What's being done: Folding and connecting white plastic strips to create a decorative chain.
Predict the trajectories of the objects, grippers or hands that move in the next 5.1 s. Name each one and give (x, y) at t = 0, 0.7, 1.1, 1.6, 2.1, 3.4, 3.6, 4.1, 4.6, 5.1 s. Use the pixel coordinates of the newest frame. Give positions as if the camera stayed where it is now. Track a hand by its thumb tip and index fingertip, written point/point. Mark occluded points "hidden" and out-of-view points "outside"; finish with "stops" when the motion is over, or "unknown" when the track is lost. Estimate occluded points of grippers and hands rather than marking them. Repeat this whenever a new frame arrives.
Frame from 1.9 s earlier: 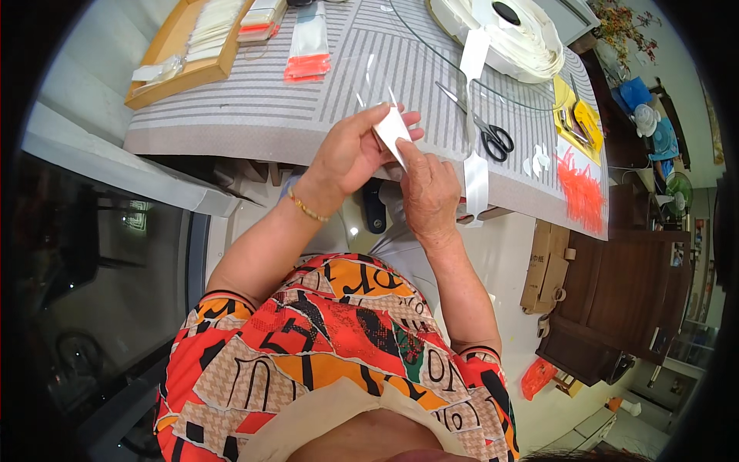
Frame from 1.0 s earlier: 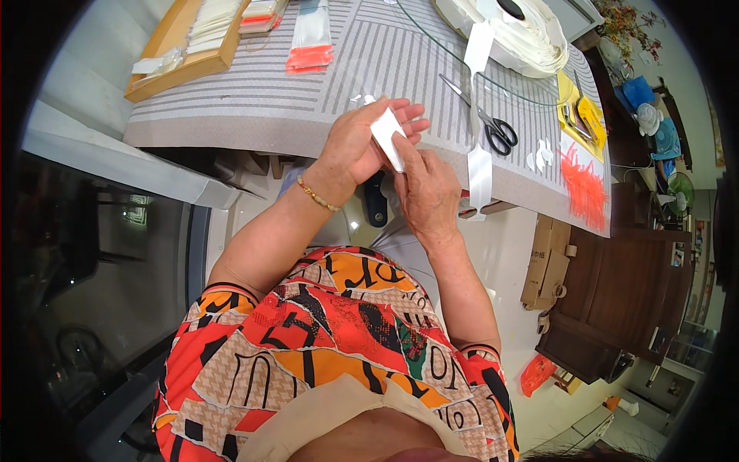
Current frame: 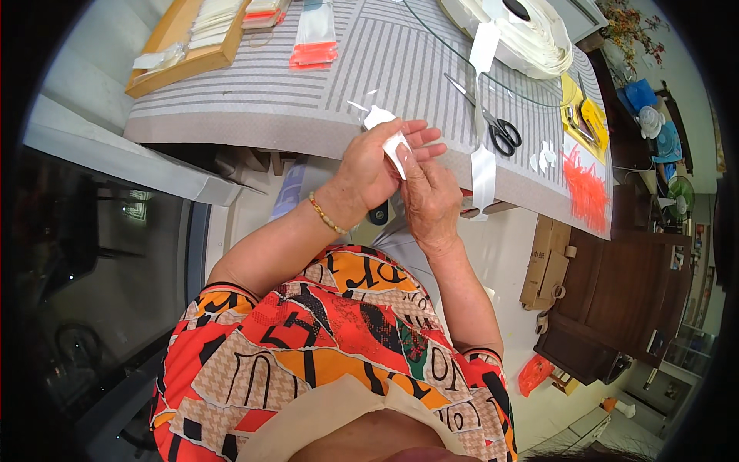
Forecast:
stack of white ribbon labels: (390, 139) (391, 152) (387, 156) (390, 160) (370, 127) hidden hidden hidden hidden hidden
clear plastic sleeve bag: (388, 136) (396, 150) (392, 156) (395, 162) (378, 134) (396, 103) stops
thin red peel-off strip: hidden hidden hidden hidden (403, 195) (394, 113) stops
left hand: (398, 125)/(425, 127) (409, 144)/(431, 147) (384, 133)/(410, 134) (397, 139)/(425, 143) (368, 92)/(400, 98) (418, 65)/(400, 42) (418, 66)/(398, 36) (410, 69)/(391, 37) unknown
right hand: (404, 173)/(399, 149) (410, 185)/(407, 164) (409, 189)/(402, 167) (406, 190)/(401, 170) (444, 186)/(455, 155) (378, 148)/(398, 96) (389, 153)/(399, 112) (394, 111)/(378, 95) (403, 103)/(385, 85) (403, 102)/(384, 85)

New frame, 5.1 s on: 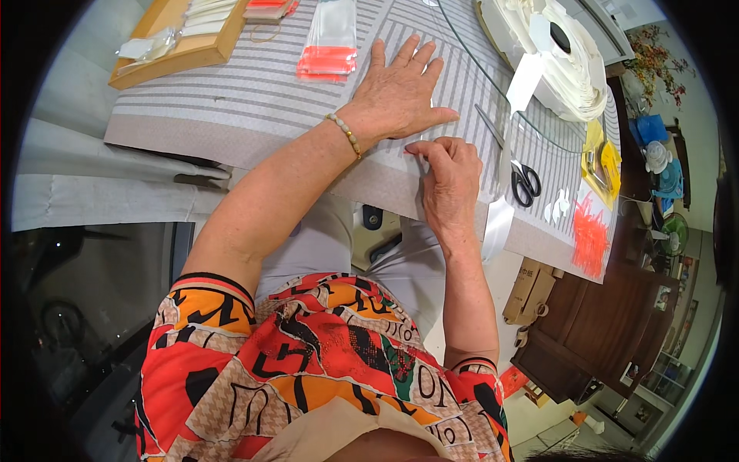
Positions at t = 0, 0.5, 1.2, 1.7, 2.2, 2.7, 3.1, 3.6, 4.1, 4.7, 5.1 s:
thin red peel-off strip: (412, 151) (416, 154) (408, 154) (498, 189) (572, 225) (600, 215) (597, 215) hidden hidden hidden hidden
right hand: (434, 172)/(417, 150) (436, 172)/(417, 155) (417, 158)/(412, 150) (417, 154)/(418, 151) (590, 236)/(595, 227) (613, 224)/(616, 218) (606, 219)/(607, 216) (607, 216)/(608, 220) (611, 259)/(611, 260) (427, 278)/(447, 214) (413, 272)/(425, 210)

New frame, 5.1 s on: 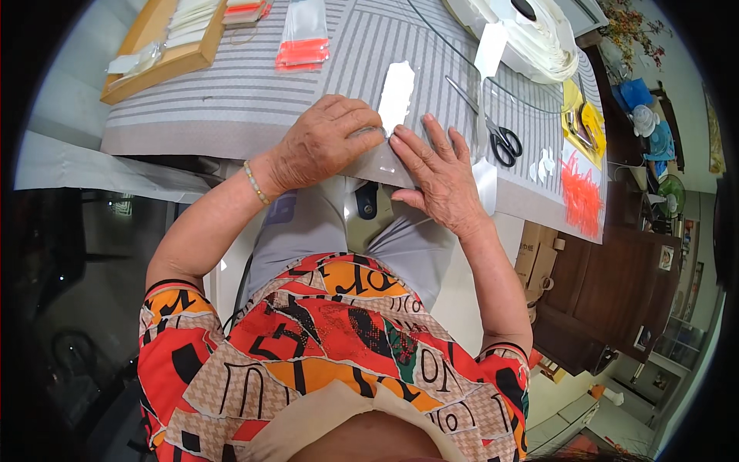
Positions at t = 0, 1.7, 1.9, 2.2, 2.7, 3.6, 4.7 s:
stack of white ribbon labels: (396, 97) (383, 179) (382, 182) (382, 185) (387, 182) (393, 187) (376, 189)
clear plastic sleeve bag: (395, 106) (390, 169) (390, 173) stops
left hand: (367, 143)/(375, 137) (358, 214)/(352, 215) (356, 212)/(352, 212) (356, 210)/(351, 210) (360, 208)/(357, 209) (370, 200)/(369, 205) (365, 238)/(360, 247)
right hand: (390, 199)/(393, 139) (382, 222)/(384, 222) (380, 224)/(382, 225) (380, 226)/(381, 227) (384, 226)/(386, 226) (402, 211)/(394, 205) (380, 223)/(378, 245)

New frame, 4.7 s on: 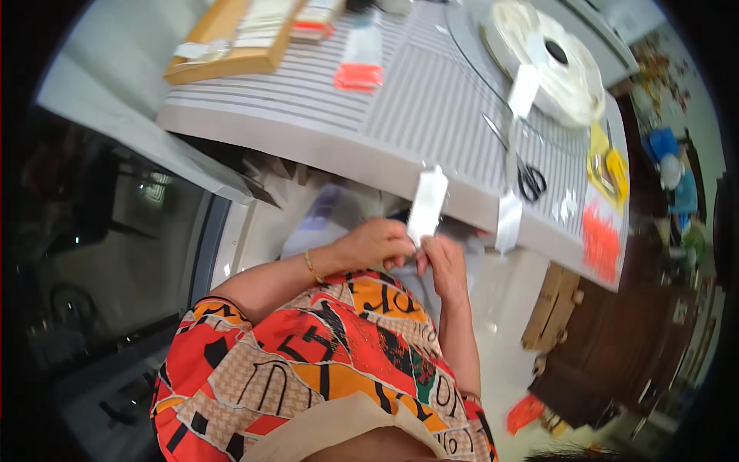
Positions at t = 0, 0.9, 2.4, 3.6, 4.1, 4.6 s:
stack of white ribbon labels: (427, 206) (167, 33) hidden hidden hidden hidden
clear plastic sleeve bag: (427, 207) (167, 33) hidden hidden hidden hidden
long white notched ribbon strip: (508, 221) (508, 221) (547, 218) (516, 210) (522, 207) (504, 194)
left hand: (411, 249)/(405, 258) (179, 30)/(181, 42) (518, 214)/(516, 219) (504, 217)/(512, 211) (514, 226)/(518, 214) (505, 202)/(506, 208)
right hand: (424, 238)/(419, 258) (408, 247)/(401, 249) (530, 266)/(534, 261) (480, 263)/(481, 257) (474, 252)/(481, 253) (461, 256)/(461, 251)

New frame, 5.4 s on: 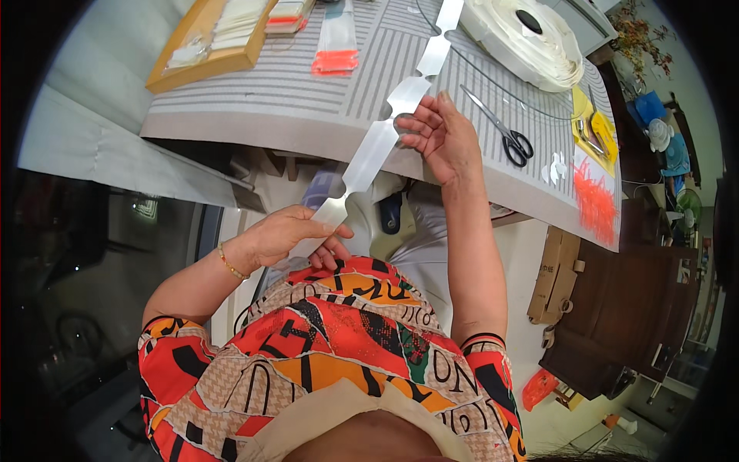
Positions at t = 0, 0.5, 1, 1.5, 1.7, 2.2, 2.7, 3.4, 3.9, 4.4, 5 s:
long white notched ribbon strip: (368, 159) (388, 151) (383, 195) (377, 193) (377, 192) (352, 180) (366, 193) (404, 217) (402, 210) (379, 202) (389, 195)
left hand: (331, 229)/(347, 238) (333, 206)/(346, 217) (370, 188)/(391, 198) (375, 206)/(393, 207) (377, 207)/(396, 209) (357, 198)/(374, 206) (358, 221)/(371, 233) (398, 210)/(416, 217) (397, 205)/(419, 216) (374, 225)/(383, 240) (370, 228)/(377, 245)
right hand: (436, 100)/(422, 98) (397, 161)/(398, 150) unknown

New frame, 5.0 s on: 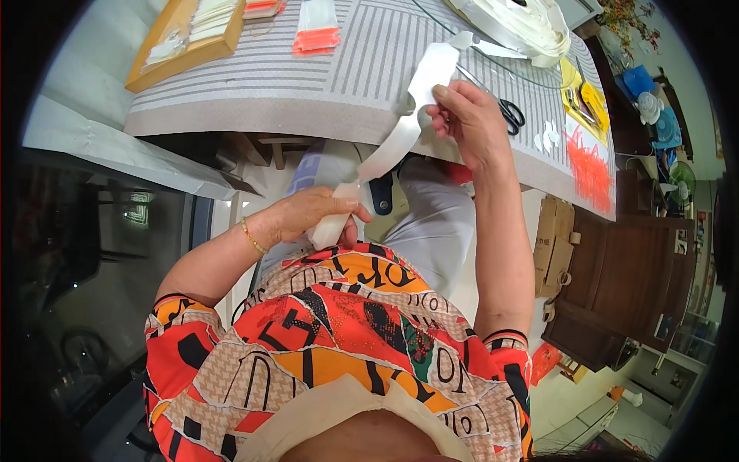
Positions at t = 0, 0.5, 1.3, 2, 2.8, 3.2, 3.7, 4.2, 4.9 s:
long white notched ribbon strip: (375, 165) (478, 207) (504, 208) (591, 183) (350, 183) (325, 206) (384, 200) (414, 187) (422, 180)
left hand: (357, 203)/(367, 221) (461, 189)/(467, 197) (512, 206)/(514, 218) (608, 196)/(599, 212) (333, 225)/(337, 239) (297, 253)/(300, 262) (340, 190)/(353, 199) (421, 188)/(430, 197) (429, 190)/(436, 202)
right hand: (439, 90)/(439, 101) (475, 228)/(471, 229) (487, 231)/(484, 230) (570, 212)/(560, 207) (401, 206)/(385, 197) (375, 167)/(365, 169) (392, 216)/(387, 220) (402, 224)/(398, 225) (423, 224)/(421, 232)

